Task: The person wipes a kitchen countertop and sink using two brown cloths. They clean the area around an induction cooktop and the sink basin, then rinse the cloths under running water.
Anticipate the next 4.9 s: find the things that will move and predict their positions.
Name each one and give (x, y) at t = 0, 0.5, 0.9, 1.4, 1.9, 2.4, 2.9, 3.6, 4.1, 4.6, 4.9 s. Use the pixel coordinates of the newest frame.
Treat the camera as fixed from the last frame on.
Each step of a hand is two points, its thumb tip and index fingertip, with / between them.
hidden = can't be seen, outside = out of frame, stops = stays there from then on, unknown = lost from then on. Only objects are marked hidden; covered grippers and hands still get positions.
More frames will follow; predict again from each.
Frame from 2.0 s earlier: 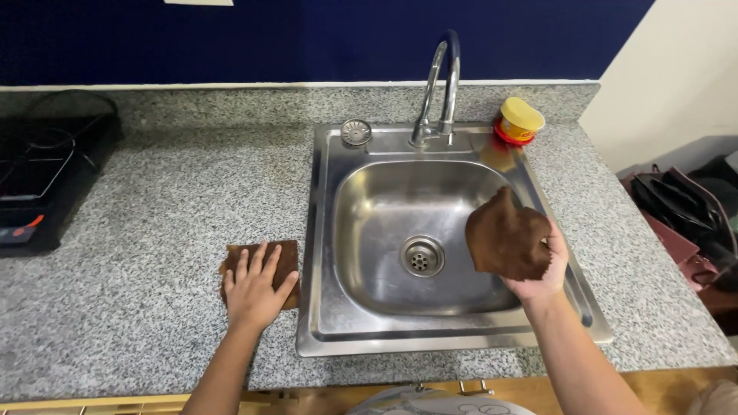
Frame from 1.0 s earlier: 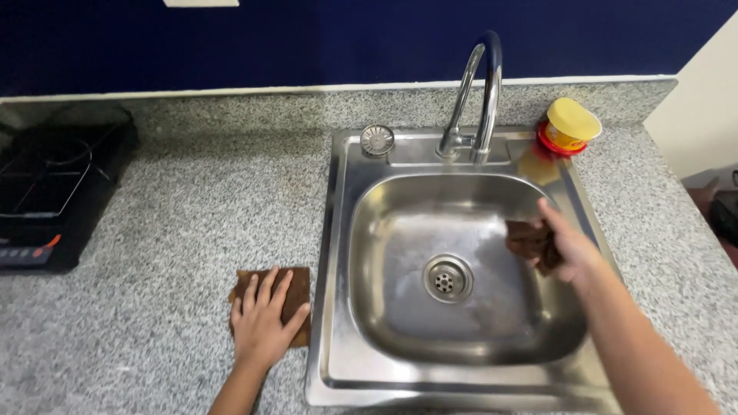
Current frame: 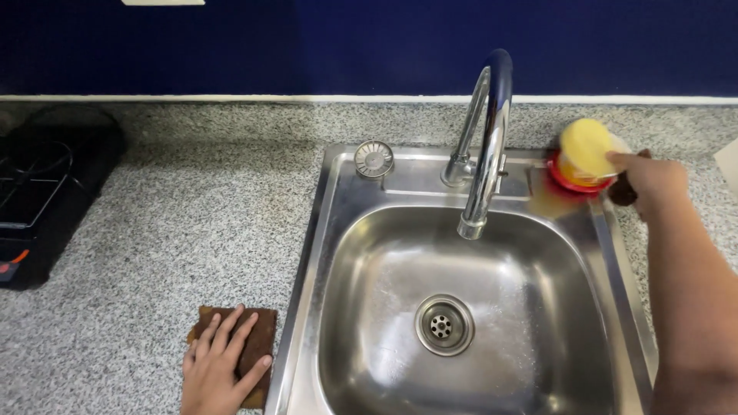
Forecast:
brown cloth: (625, 188) (595, 197) (577, 283) (456, 323) (443, 318) (430, 299) (450, 291) (444, 302) (443, 281) (436, 298) (431, 308)
yellow and red dish soap tub: (585, 157) (535, 155) stops
left hand: (270, 356)/(255, 314) (266, 353)/(252, 311) (258, 362)/(245, 317) stops
right hand: (606, 154)/(641, 175) (603, 155)/(598, 175) (618, 255)/(590, 259) (451, 263)/(446, 278) (426, 262)/(429, 295) (428, 254)/(421, 284) (448, 274)/(444, 286) (438, 249)/(444, 292) (425, 272)/(437, 304) (423, 269)/(432, 302) (430, 261)/(435, 300)

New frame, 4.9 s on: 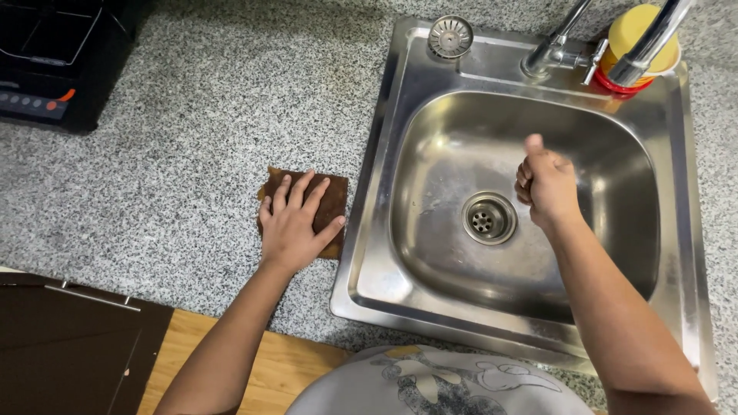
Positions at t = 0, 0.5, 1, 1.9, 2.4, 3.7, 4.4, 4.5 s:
brown cloth: (524, 184) (538, 176) (550, 177) hidden hidden (687, 378) (698, 384) (698, 384)
brown cloth with tan edge: (303, 212) (303, 212) (303, 212) (303, 212) (303, 212) (324, 220) (546, 270) (550, 270)
left hand: (342, 217)/(327, 180) (342, 217)/(326, 180) (342, 218)/(326, 180) (342, 216)/(326, 180) (343, 215)/(326, 177) (338, 200)/(338, 191) (572, 276)/(585, 241) (560, 269)/(578, 237)
right hand: (533, 137)/(530, 176) (527, 167)/(527, 144) (588, 117)/(549, 168) (541, 130)/(547, 165) (478, 216)/(497, 211) (660, 375)/(717, 328) (628, 252)/(521, 214) (637, 244)/(528, 213)

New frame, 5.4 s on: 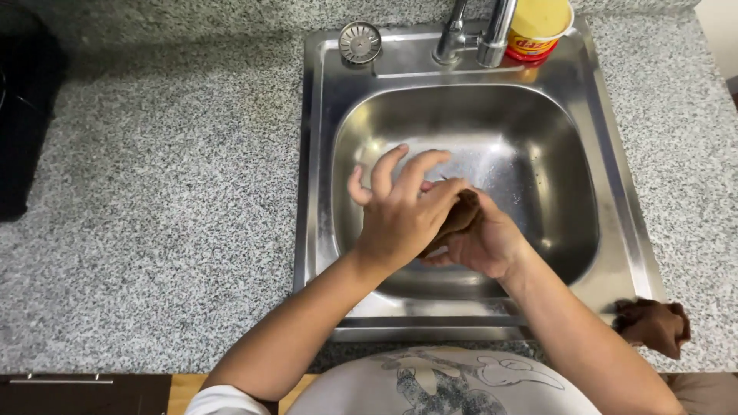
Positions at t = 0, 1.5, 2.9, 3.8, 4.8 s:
brown cloth with tan edge: (454, 219) (474, 139) (458, 127) (463, 146) (458, 153)
left hand: (456, 184)/(457, 184) (469, 115)/(477, 104) (456, 122)/(453, 84) (469, 155)/(475, 136) (448, 158)/(438, 153)
right hand: (469, 182)/(423, 189) (485, 47)/(491, 47) (476, 91)/(452, 111) (465, 111)/(442, 127) (438, 128)/(446, 144)

